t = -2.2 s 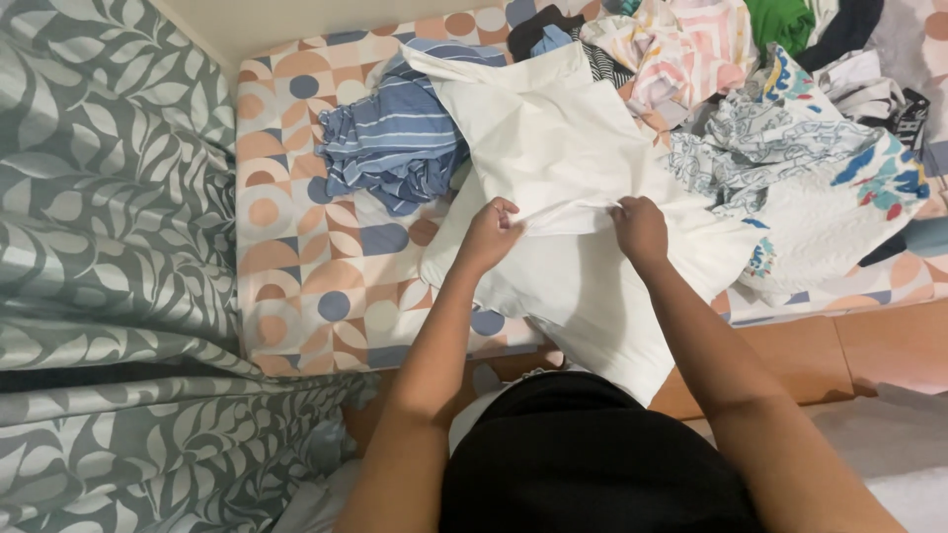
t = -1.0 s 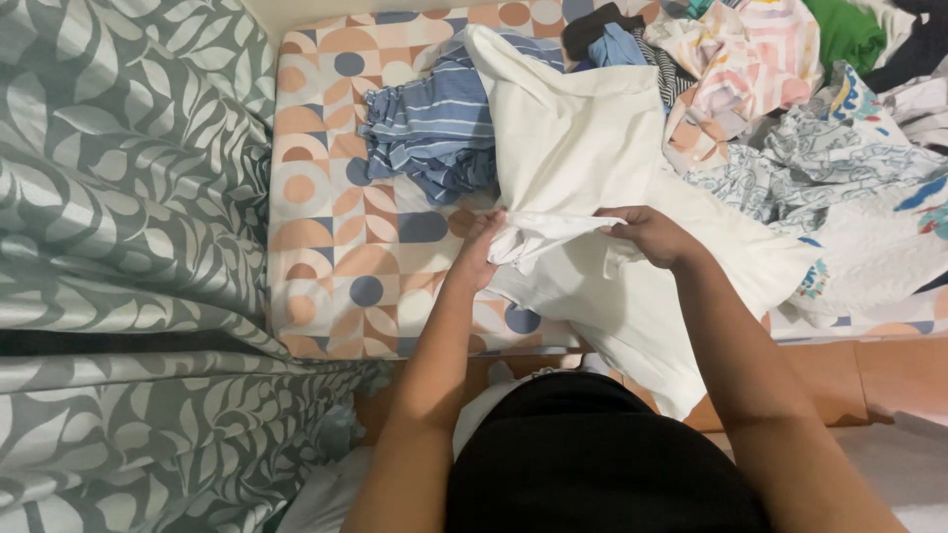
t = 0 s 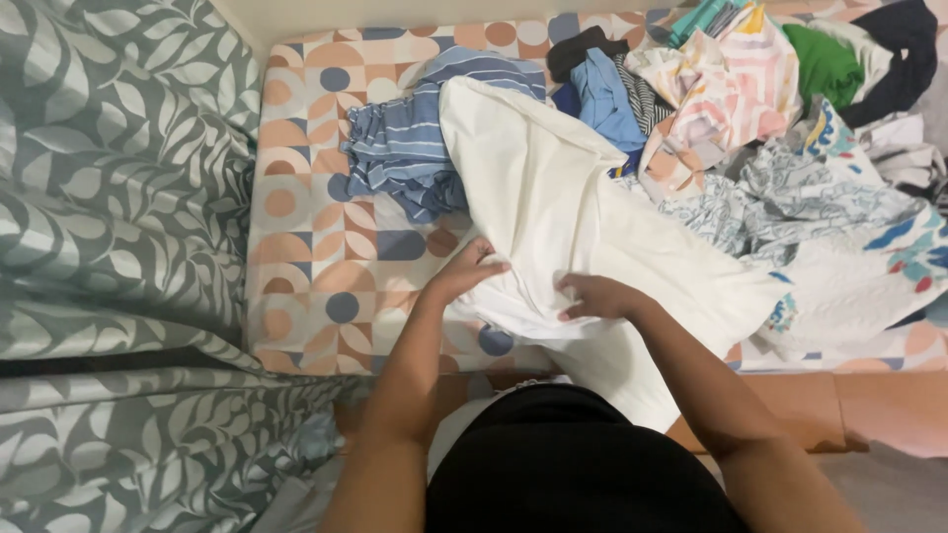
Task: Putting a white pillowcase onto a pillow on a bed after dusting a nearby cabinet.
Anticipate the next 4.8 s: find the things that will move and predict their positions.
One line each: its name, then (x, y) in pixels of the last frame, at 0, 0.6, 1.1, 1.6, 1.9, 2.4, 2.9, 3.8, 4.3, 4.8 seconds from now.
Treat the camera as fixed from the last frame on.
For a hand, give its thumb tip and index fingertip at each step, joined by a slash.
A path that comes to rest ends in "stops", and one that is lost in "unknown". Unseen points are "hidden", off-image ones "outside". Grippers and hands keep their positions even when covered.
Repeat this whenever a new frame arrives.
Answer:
white pillowcase: (533, 200) (508, 133) (479, 76) (495, 130) (500, 130) (489, 119) (493, 140) (504, 158) (499, 149) (498, 162)
white pillow: (644, 289) (644, 289) (644, 289) (599, 292) (604, 304) (608, 310) (606, 323) (617, 322) stops
left hand: (507, 266)/(498, 252) (442, 129)/(433, 105) (451, 166)/(446, 132) (489, 248)/(487, 229) (514, 245)/(507, 211) (501, 186)/(500, 169) (513, 238)/(524, 210) (519, 302)/(514, 262) (555, 246)/(555, 214) (555, 258)/(556, 252)
right hand: (561, 316)/(558, 291) (567, 67)/(564, 59) (568, 110)/(561, 96) (561, 241)/(600, 180) (561, 249)/(590, 215) (555, 284)/(566, 247) (556, 283)/(571, 247) (579, 253)/(600, 199) (556, 250)/(584, 205) (576, 233)/(577, 223)

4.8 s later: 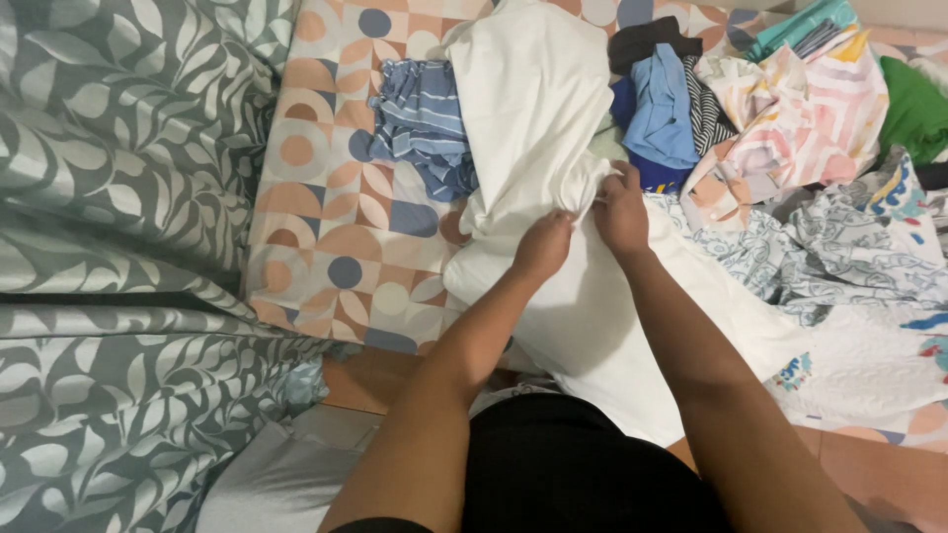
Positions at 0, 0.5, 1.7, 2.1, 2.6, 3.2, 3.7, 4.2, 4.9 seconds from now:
white pillowcase: (530, 111) (542, 117) (546, 127) (547, 117) (547, 115) (544, 117) (558, 107) (558, 112) (551, 113)
white pillow: (619, 308) (619, 308) (619, 308) (634, 301) (640, 291) (643, 289) (647, 291) (662, 293) (668, 299)
left hand: (568, 225)/(570, 220) (527, 251)/(520, 229) (508, 269)/(499, 240) (502, 262)/(503, 237) (502, 270)/(501, 235) (533, 262)/(522, 224) (544, 217)/(536, 198) (539, 210)/(535, 205) (546, 201)/(537, 193)
right hand: (596, 203)/(599, 192) (608, 193)/(624, 188) (610, 238)/(614, 218) (582, 257)/(602, 218) (536, 271)/(527, 219) (547, 257)/(541, 247) (603, 226)/(601, 214) (543, 277)/(566, 206) (593, 249)/(589, 205)

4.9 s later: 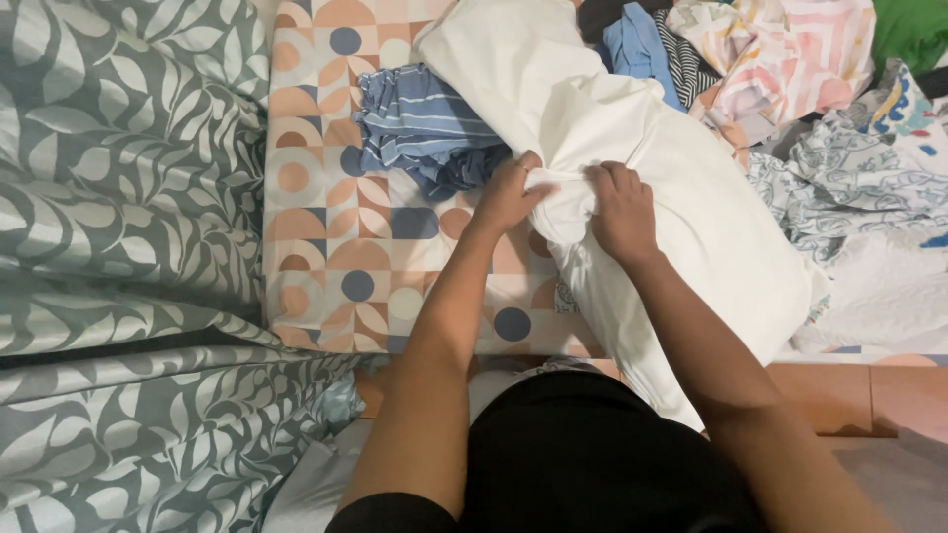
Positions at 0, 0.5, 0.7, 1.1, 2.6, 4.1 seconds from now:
white pillowcase: (536, 86) (534, 93) (530, 97) (543, 98) (498, 89) (515, 86)
white pillow: (681, 255) (684, 260) (675, 260) (686, 260) (617, 278) (640, 298)
left hand: (544, 176)/(534, 170) (552, 220)/(540, 190) (531, 201)/(517, 188) (567, 232)/(570, 224) (534, 168)/(517, 137) (479, 163)/(480, 168)
right hand: (599, 216)/(588, 172) (584, 214)/(589, 188) (553, 239)/(571, 209) (611, 172)/(613, 167) (572, 226)/(599, 208) (508, 247)/(515, 213)

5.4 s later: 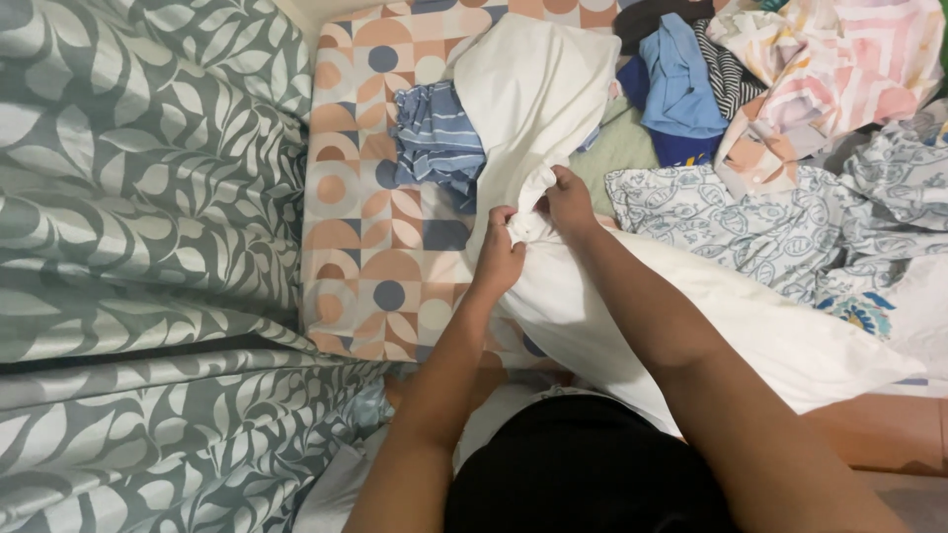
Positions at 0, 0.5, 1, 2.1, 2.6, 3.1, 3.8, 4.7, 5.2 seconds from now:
white pillowcase: (530, 107) (522, 112) (525, 121) (520, 123) (521, 133) (514, 143) (524, 133) stops
white pillow: (667, 318) (665, 317) (659, 329) (654, 322) (657, 318) (663, 315) (674, 293) (663, 279) (655, 279)
left hand: (519, 243)/(511, 210) (513, 244)/(501, 218) (517, 228)/(504, 200) (520, 239)/(515, 223) (560, 278)/(547, 234) (564, 271)/(572, 250) (546, 274)/(538, 240) (510, 270)/(512, 251) (499, 275)/(502, 256)
right hand: (545, 190)/(535, 174) (542, 198)/(538, 190) (530, 254)/(548, 215) (531, 258)/(530, 217) (555, 269)/(564, 233) (585, 251)/(583, 241) (561, 277)/(555, 214) (606, 237)/(599, 186) (606, 237)/(608, 192)

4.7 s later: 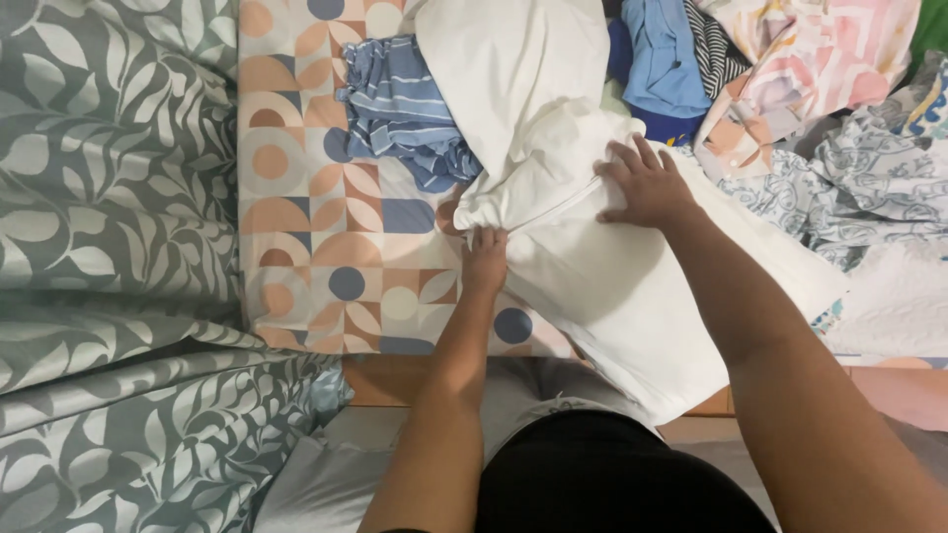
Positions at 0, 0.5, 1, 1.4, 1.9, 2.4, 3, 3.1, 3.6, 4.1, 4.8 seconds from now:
white pillowcase: (521, 101) (520, 98) (600, 99) (622, 85) (619, 93) (638, 78) (660, 50) (659, 47) (670, 41) (662, 39) (676, 56)
white pillow: (659, 269) (650, 268) (684, 270) (725, 276) (716, 275) (738, 272) (748, 268) (747, 267) (754, 269) (739, 278) (743, 267)
left hand: (499, 252)/(501, 231) (488, 256)/(491, 237) (545, 220)/(550, 206) (596, 215)/(601, 200) (565, 191)/(554, 192) (618, 208)/(624, 187) (649, 156)/(646, 135) (665, 150)/(664, 128) (725, 152)/(731, 134) (737, 130)/(749, 90) (662, 157)/(651, 119)
right hand: (604, 223)/(600, 168) (603, 223)/(607, 175) (695, 203)/(716, 170) (600, 242)/(610, 187) (618, 226)/(617, 207) (635, 198)/(649, 165) (729, 154)/(739, 136) (738, 155)/(757, 129) (763, 137)/(799, 105) (760, 152)/(811, 111) (694, 198)/(716, 153)

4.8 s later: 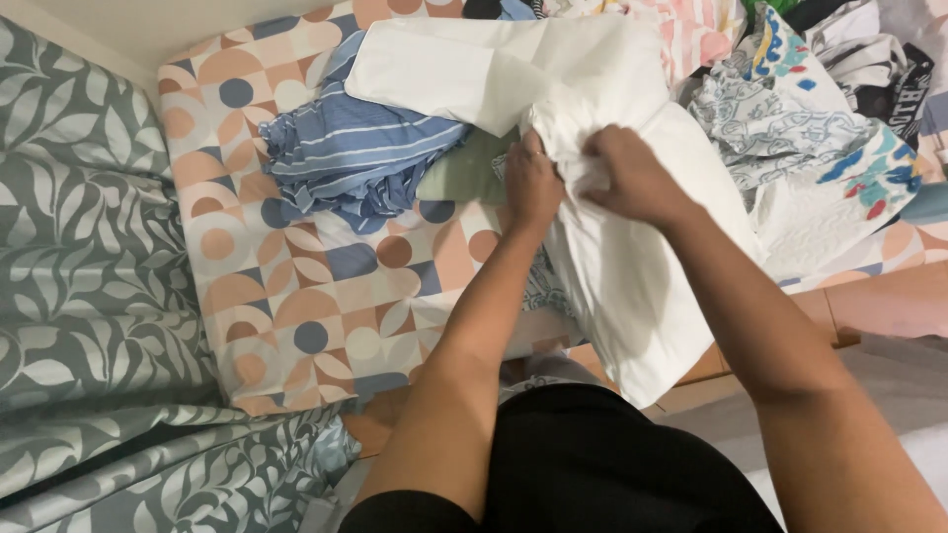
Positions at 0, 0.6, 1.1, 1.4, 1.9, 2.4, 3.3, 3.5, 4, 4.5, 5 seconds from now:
white pillowcase: (536, 74) (540, 74) (535, 84) (531, 88) (523, 94) (493, 115) (443, 111) (450, 117) (454, 129) (441, 136) (425, 135)
white pillow: (649, 244) (655, 240) (657, 245) (664, 245) (638, 240) (618, 252) (580, 291) (563, 304) (553, 294) (538, 299) (531, 298)
left hand: (559, 161)/(537, 132) (543, 194)/(512, 161) (556, 202)/(546, 171) (569, 208)/(558, 185) (509, 238)/(470, 200) (531, 230)/(506, 187) (467, 221)/(441, 191) (463, 214)/(430, 204) (448, 231)/(428, 222) (430, 270)/(404, 259) (429, 251)/(430, 237)
right hand: (586, 193)/(589, 150) (566, 192)/(564, 165) (578, 182)/(577, 166) (590, 145)/(593, 137) (543, 237)/(534, 206) (584, 201)/(634, 153) (502, 266)/(487, 198) (499, 278)/(487, 211) (477, 306)/(465, 247) (455, 282)/(438, 250) (448, 247)/(464, 201)

